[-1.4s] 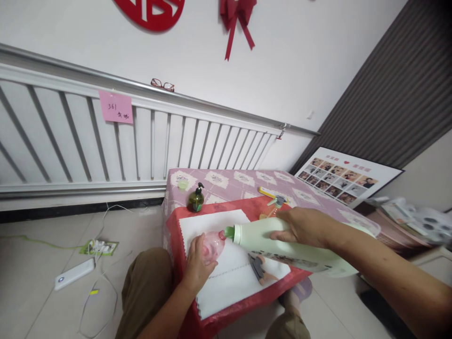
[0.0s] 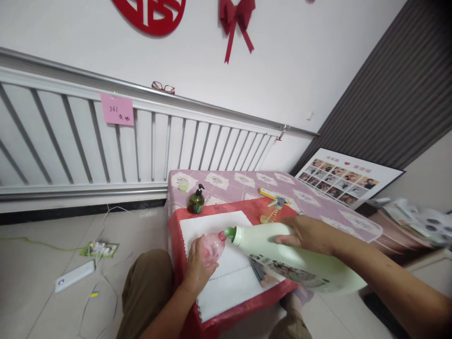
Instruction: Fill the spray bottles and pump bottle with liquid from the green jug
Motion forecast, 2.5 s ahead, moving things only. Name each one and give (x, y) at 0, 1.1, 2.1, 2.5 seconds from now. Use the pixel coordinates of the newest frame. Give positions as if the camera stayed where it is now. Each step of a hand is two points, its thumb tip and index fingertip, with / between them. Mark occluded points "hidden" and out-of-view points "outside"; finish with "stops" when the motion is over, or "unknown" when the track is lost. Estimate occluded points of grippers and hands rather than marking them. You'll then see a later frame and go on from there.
light green detergent jug: (297, 256) (238, 209) (239, 203) (239, 203)
gray and pink spray head: (261, 272) hidden (265, 251) (276, 211)
right hand: (274, 236)/(282, 236) (246, 218)/(246, 216) (265, 250)/(261, 245) (263, 211)/(261, 211)

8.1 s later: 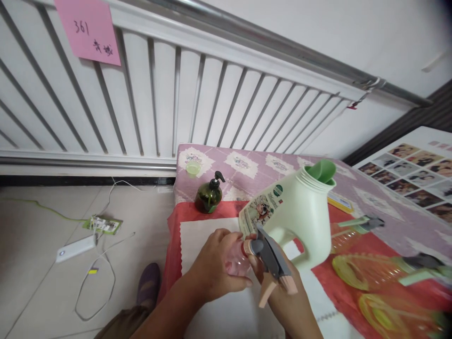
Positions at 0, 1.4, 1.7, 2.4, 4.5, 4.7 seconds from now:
pink spray bottle: (237, 258) (235, 264) (235, 264) (236, 258) (258, 302) (274, 311)
gray and pink spray head: (272, 258) (252, 250) (252, 249) (253, 245) (294, 266) (311, 270)
left hand: (248, 287)/(244, 237) (248, 262)/(255, 251) (246, 259)/(255, 247) (242, 259)/(243, 236) (264, 319)/(276, 268) unknown
right hand: (252, 254)/(249, 235) (245, 255)/(251, 233) (247, 255)/(241, 241) (247, 253)/(246, 233) (275, 273)/(270, 264) (291, 279)/(286, 264)

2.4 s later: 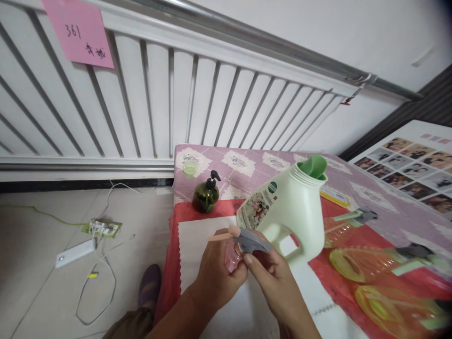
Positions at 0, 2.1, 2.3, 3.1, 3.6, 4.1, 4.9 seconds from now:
pink spray bottle: (233, 255) (251, 296) (264, 303) (262, 297) (328, 303) (340, 270) (326, 258)
gray and pink spray head: (249, 241) (283, 259) (295, 262) (277, 256) (441, 277) (397, 260) (358, 242)
left hand: (239, 256)/(239, 233) (258, 312)/(271, 263) unknown
right hand: (243, 249)/(242, 231) (270, 267)/(265, 259) (285, 272)/(281, 259) (260, 328)/(271, 250) (345, 315)/(368, 278) (338, 269)/(370, 255) (319, 257)/(347, 245)

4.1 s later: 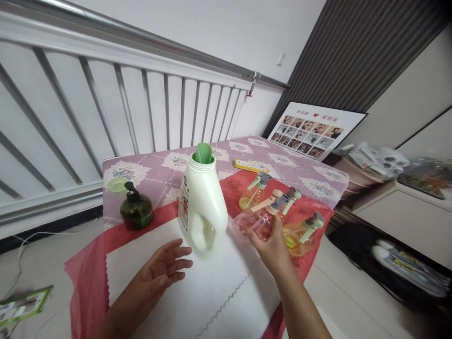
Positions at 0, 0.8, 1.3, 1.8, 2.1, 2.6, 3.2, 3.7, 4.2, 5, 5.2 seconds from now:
pink spray bottle: (251, 226) (247, 220) (246, 219) (240, 217) stops
gray and pink spray head: (276, 202) (262, 198) (262, 198) (257, 196) stops
dark green pump bottle: (136, 210) (136, 210) (136, 210) (136, 210) (136, 210) (134, 210) (144, 224) (165, 250) (171, 255) (175, 260) (176, 261)
black pump head: (131, 190) (131, 190) (131, 190) (131, 190) (131, 190) (132, 188) (143, 196) (162, 234) (163, 241) (173, 244) (176, 243)
left hand: (164, 271)/(180, 241) (165, 262)/(176, 239) (163, 260)/(173, 237) (155, 245)/(160, 231) (127, 233)/(131, 228) (98, 234)/(104, 230) (131, 237)/(119, 220) (166, 276)/(152, 230) (164, 289)/(158, 238) (169, 299)/(165, 243) (169, 302)/(166, 245)
right hand: (248, 226)/(265, 205) (243, 221)/(257, 203) (242, 221)/(258, 201) (257, 220)/(283, 202) (224, 267)/(235, 242) (133, 199)/(142, 179) (136, 203)/(144, 195) (151, 245)/(168, 223) (152, 251)/(164, 242) (164, 257)/(186, 228) (166, 254)/(188, 227)

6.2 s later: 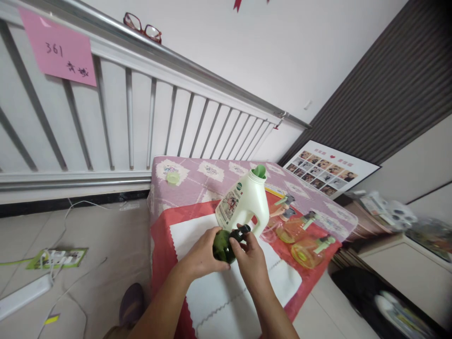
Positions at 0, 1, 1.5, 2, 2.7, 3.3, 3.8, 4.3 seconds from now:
light green detergent jug: (246, 201) (246, 201) (246, 201) (246, 201) (246, 201) (254, 212) (314, 268) (339, 297)
dark green pump bottle: (224, 246) (229, 248) (238, 240) (233, 240) (227, 250) (223, 243) stops
black pump head: (242, 232) (282, 228) (179, 220) (181, 228) stops
left hand: (227, 268)/(223, 230) (234, 272)/(225, 231) (235, 268)/(237, 242) (236, 259)/(229, 233) (230, 277)/(221, 231) (226, 265)/(219, 229) (223, 259)/(215, 224) (223, 259)/(216, 224)
right hand: (231, 236)/(235, 226) (263, 229)/(271, 213) (191, 220)/(185, 218) (182, 226)/(182, 221) (272, 222)/(277, 218) (260, 215)/(261, 213) (320, 252)/(314, 244) (330, 262)/(325, 267)

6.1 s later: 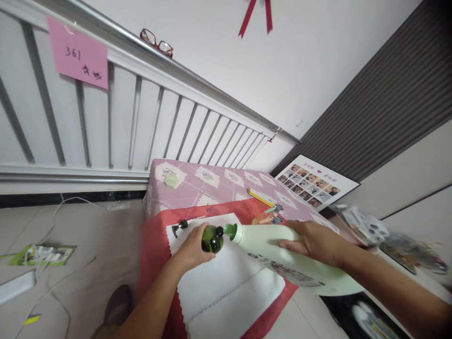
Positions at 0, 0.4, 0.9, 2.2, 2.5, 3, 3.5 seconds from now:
light green detergent jug: (293, 258) (293, 254) (293, 254) (292, 249) stops

